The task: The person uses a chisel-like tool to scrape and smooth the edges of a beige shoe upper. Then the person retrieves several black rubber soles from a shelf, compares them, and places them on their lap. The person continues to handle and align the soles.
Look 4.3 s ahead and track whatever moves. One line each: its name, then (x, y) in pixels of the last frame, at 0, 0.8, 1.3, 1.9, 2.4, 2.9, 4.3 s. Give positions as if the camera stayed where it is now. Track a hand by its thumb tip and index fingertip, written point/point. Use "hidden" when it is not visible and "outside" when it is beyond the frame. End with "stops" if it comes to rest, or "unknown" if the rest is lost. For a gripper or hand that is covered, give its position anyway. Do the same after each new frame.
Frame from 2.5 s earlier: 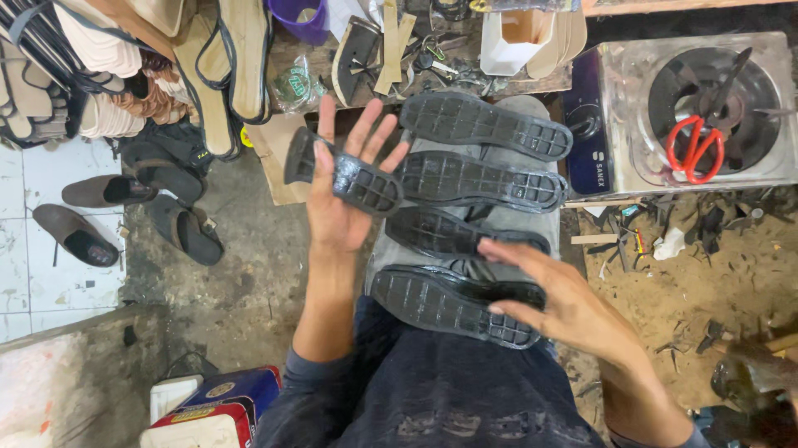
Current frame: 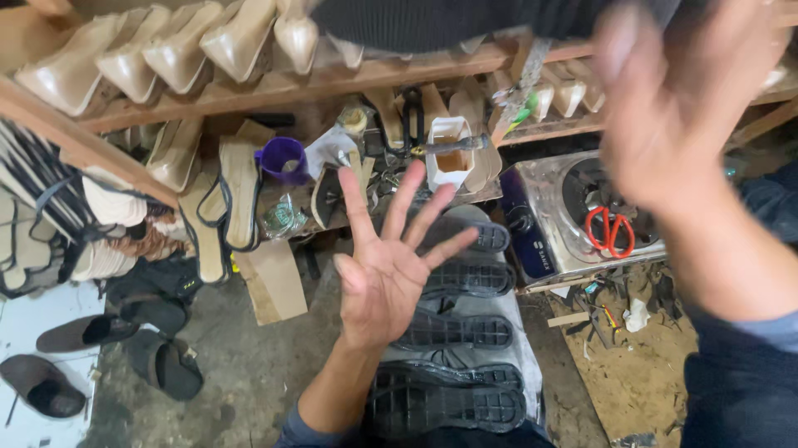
black rubber sole: hidden (400, 301) (364, 270) (358, 263) (335, 266) (341, 263) (346, 234)
black rubber sole: (493, 19) (397, 280) (445, 248) (433, 247) (418, 255) (417, 219) (410, 235)
left hand: (332, 263)/(356, 174) (395, 271)/(431, 269) (346, 262)/(378, 253) (350, 264)/(375, 255) (305, 268)/(346, 249) (311, 264)/(348, 241) (316, 242)/(314, 209)
right hand: (581, 110)/outside (470, 293)/(433, 272) (490, 250)/(470, 236) (470, 235)/(445, 226) (457, 248)/(446, 233) (444, 243)/(436, 193) (442, 263)/(447, 215)

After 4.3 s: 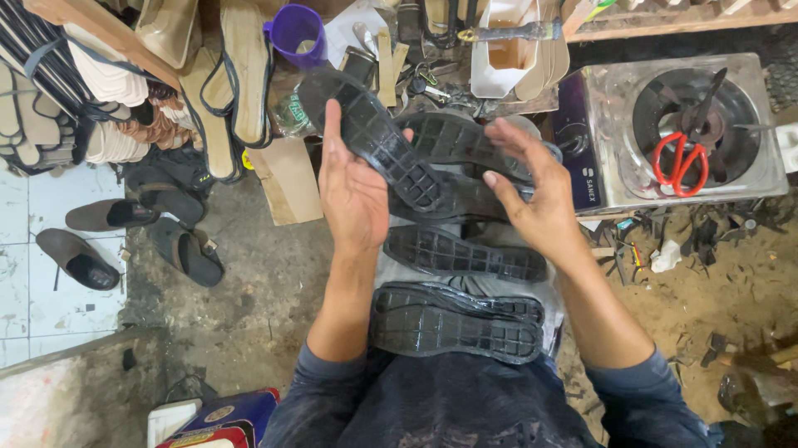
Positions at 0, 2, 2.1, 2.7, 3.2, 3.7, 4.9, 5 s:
black rubber sole: (372, 137) (480, 208) (480, 208) (480, 208) (480, 208) (480, 208) hidden hidden
black rubber sole: hidden hidden outside (403, 131) (421, 146) (448, 241) (441, 188) (454, 195)
black rubber sole: hidden hidden hidden (386, 161) (354, 146) (285, 178) (319, 151) (307, 156)
left hand: (334, 144)/(333, 100) (398, 213)/(420, 154) (331, 198)/(363, 99) (360, 155)/(416, 105) (331, 159)/(342, 123) (267, 195)/(275, 152) (312, 173)/(321, 134) (302, 174)/(305, 135)

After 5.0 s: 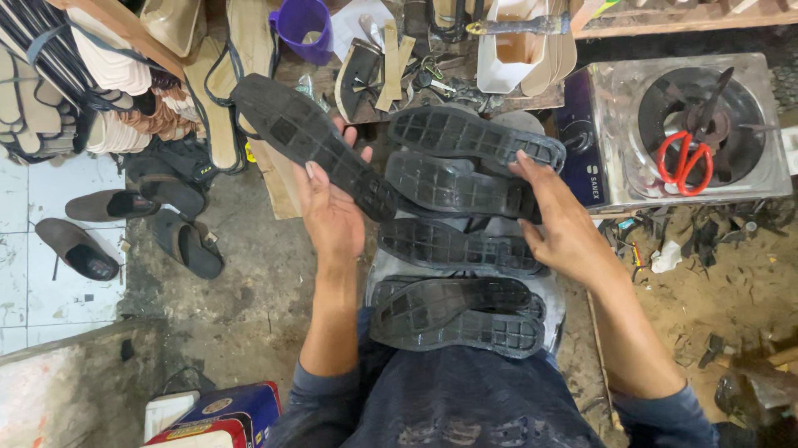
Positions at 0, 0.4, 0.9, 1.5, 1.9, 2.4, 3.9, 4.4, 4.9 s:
black rubber sole: (461, 187) (509, 196) stops
black rubber sole: (314, 144) (388, 137) (394, 136) (395, 137) (456, 173) (462, 176) (468, 106) (461, 109) (454, 110)
left hand: (309, 163)/(312, 124) (357, 156)/(369, 108) (360, 155)/(367, 109) (365, 157)/(371, 109) (371, 162)/(356, 125) (377, 164)/(364, 126) (463, 105)/(511, 91) (451, 110)/(494, 88) (444, 108)/(489, 89)
right hand: (518, 224)/(525, 147) (433, 242)/(486, 152) (463, 227)/(524, 141) (462, 239)/(527, 146) (522, 226)/(565, 136) (527, 225)/(568, 144) (458, 226)/(507, 186) (453, 235)/(484, 192) (456, 236)/(482, 190)

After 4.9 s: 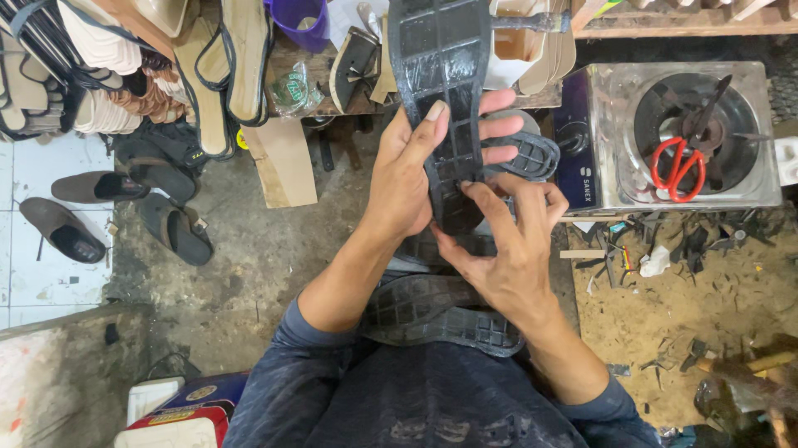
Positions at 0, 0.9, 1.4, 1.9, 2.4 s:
black rubber sole: (444, 106) (444, 110) (441, 105) (443, 112) (428, 117)
thin rubber strip: hidden hidden (470, 192) (504, 186) (577, 178)
left hand: (433, 103)/(480, 85) (433, 110)/(474, 88) (437, 115)/(469, 95) (440, 116)/(467, 99) (425, 106)/(452, 95)
right hand: (442, 234)/(469, 188) (454, 235)/(485, 200) (479, 200)/(486, 187) (529, 179)/(526, 183) (606, 184)/(566, 189)

